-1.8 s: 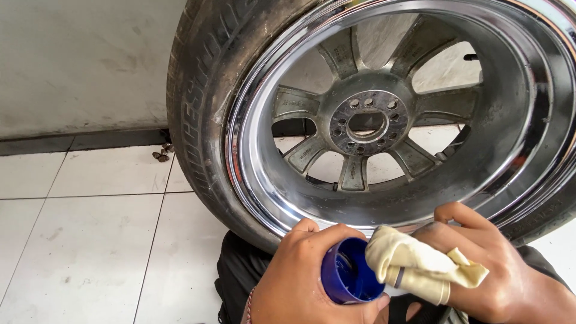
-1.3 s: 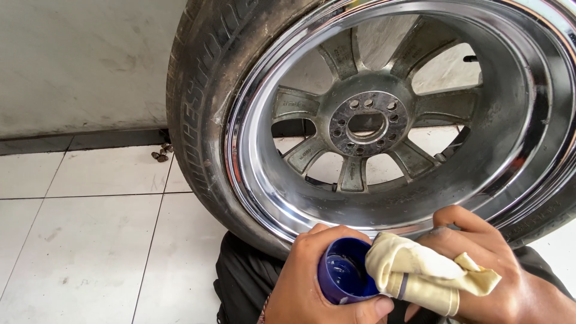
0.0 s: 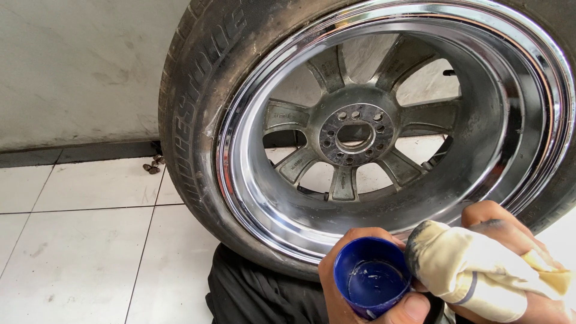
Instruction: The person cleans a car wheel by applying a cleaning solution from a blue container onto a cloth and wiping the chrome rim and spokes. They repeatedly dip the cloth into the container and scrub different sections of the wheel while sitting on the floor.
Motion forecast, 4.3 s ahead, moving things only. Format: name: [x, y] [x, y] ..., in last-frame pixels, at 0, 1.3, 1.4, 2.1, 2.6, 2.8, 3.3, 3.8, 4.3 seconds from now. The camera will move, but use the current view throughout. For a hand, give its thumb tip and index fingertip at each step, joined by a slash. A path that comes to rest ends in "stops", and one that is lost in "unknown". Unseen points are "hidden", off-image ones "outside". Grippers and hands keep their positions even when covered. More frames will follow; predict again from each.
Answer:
blue plastic cup: [372, 277] [364, 285] [364, 284] [362, 276] [354, 277] [353, 276] [316, 275] [359, 289] [350, 284]
pale yellow polishing cloth: [472, 269] [424, 236] [422, 234] [435, 267] [429, 261] [428, 258] [427, 264] [427, 262] [422, 279]
left hand: [420, 298]/[400, 250] [408, 307]/[373, 255] [408, 306]/[374, 255] [409, 311]/[379, 246] [397, 303]/[367, 246] [397, 301]/[368, 246] [341, 289]/[316, 239] [396, 320]/[379, 266] [390, 318]/[386, 267]
right hand: [436, 285]/[437, 255] [448, 259]/[402, 228] [447, 256]/[396, 224] [409, 293]/[408, 274] [401, 291]/[394, 266] [405, 293]/[399, 270] [405, 294]/[386, 276] [407, 286]/[404, 266] [427, 316]/[410, 283]

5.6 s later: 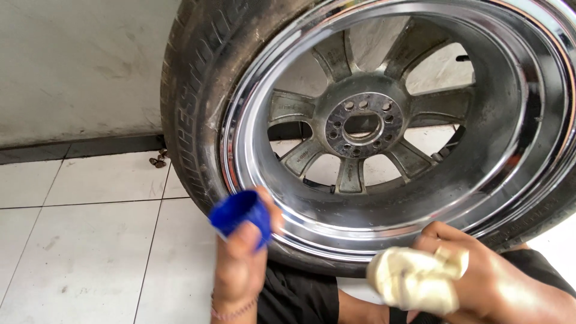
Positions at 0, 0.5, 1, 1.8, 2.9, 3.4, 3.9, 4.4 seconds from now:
blue plastic cup: [240, 219] [360, 274] [375, 281] [336, 264] [336, 270] [349, 275] [322, 266] [397, 277]
pale yellow polishing cloth: [416, 279] [434, 212] [437, 248] [454, 224] [457, 241] [435, 274] [461, 193] [455, 207]
left hand: [249, 224]/[267, 197] [403, 312]/[382, 257] [425, 319]/[400, 249] [359, 302]/[356, 244] [354, 317]/[360, 279] [375, 312]/[366, 254] [364, 299]/[352, 248] [429, 308]/[421, 253]
right hand: [426, 310]/[406, 284] [449, 237]/[415, 217] [419, 289]/[411, 265] [448, 260]/[440, 239] [432, 281]/[432, 257] [422, 294]/[410, 287] [507, 211]/[444, 211] [483, 233]/[432, 220]

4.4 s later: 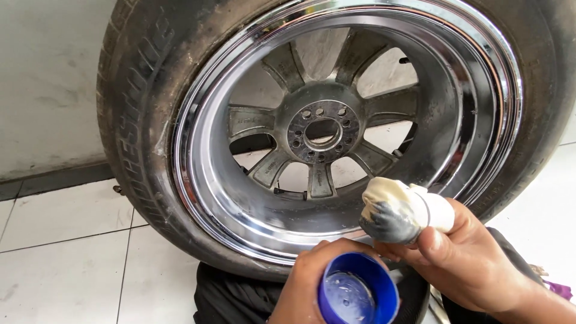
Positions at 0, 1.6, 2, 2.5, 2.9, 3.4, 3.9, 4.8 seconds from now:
blue plastic cup: [358, 290] [192, 282] [337, 293] [340, 287] [326, 286] [236, 296] [334, 290] [260, 252]
pale yellow polishing cloth: [405, 211] [393, 275] [411, 237] [400, 256] [399, 268] [427, 232] [401, 248] [390, 279]
left hand: [388, 319]/[380, 260] outside/[224, 313] [332, 309]/[356, 266] outside/[383, 277] [330, 313]/[379, 251] outside/[281, 274] [335, 318]/[369, 294] [214, 237]/[274, 210]
right hand: [430, 234]/[388, 226] [394, 316]/[390, 296] [396, 282]/[391, 259] [379, 299]/[373, 275] [388, 296]/[374, 274] [403, 271]/[401, 256] [380, 288]/[373, 263] [397, 289]/[378, 279]

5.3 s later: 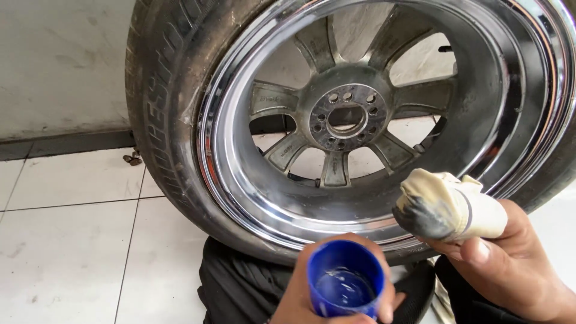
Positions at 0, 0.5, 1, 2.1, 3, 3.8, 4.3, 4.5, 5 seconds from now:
blue plastic cup: [345, 279] [388, 275] [385, 271] [339, 272] [387, 275] [375, 282] [247, 287] [354, 282] [389, 278]
pale yellow polishing cloth: [447, 208] [431, 211] [438, 221] [452, 176] [448, 229] [446, 251] [458, 207] [452, 185] [461, 241]
left hand: [368, 318]/[377, 266] [432, 322]/[422, 259] [420, 312]/[429, 244] [371, 309]/[372, 251] [410, 316]/[425, 240] [390, 317]/[375, 244] [233, 282]/[276, 252] [356, 314]/[391, 274] [405, 307]/[437, 220]
right hand: [472, 247]/[440, 221] [445, 243]/[410, 227] [439, 261]/[421, 244] [484, 191]/[457, 211] [447, 272]/[433, 254] [441, 300]/[432, 285] [462, 250]/[428, 221] [484, 214]/[435, 196] [436, 279]/[439, 255]

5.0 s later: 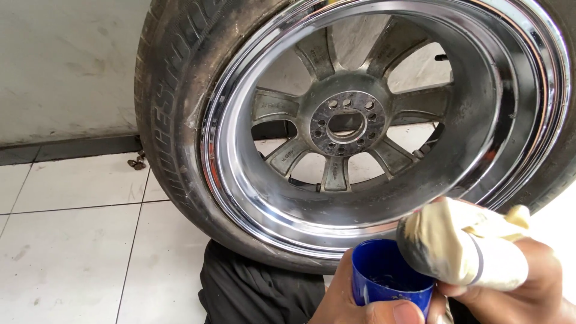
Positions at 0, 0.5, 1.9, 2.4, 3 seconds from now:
blue plastic cup: [391, 277] [380, 273] [304, 258] [379, 278] [276, 252]
pale yellow polishing cloth: [461, 245] [458, 248] [441, 190] [435, 217] [429, 265]
left hand: [406, 304]/[437, 222] [414, 312]/[417, 251] [326, 278]/[317, 225] [399, 289]/[390, 254] [298, 277]/[315, 230]
right hand: [436, 282]/[439, 258] [433, 281]/[441, 266] [478, 207]/[431, 202] [458, 248]/[428, 228] [408, 287]/[406, 280]

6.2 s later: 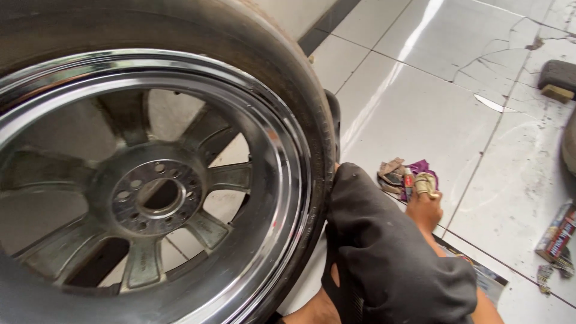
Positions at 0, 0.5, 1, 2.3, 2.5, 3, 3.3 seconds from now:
pale yellow polishing cloth: [425, 184] [452, 196] [279, 131] [162, 322] [160, 319] [192, 208] [239, 146]
metal polish tube: [408, 185] [437, 193] hidden outside outside outside [358, 267]
right hand: [412, 189]/[418, 191] [446, 191]/[440, 197] [283, 147]/[280, 159] outside outside [201, 231]/[213, 231] [250, 152]/[247, 160]

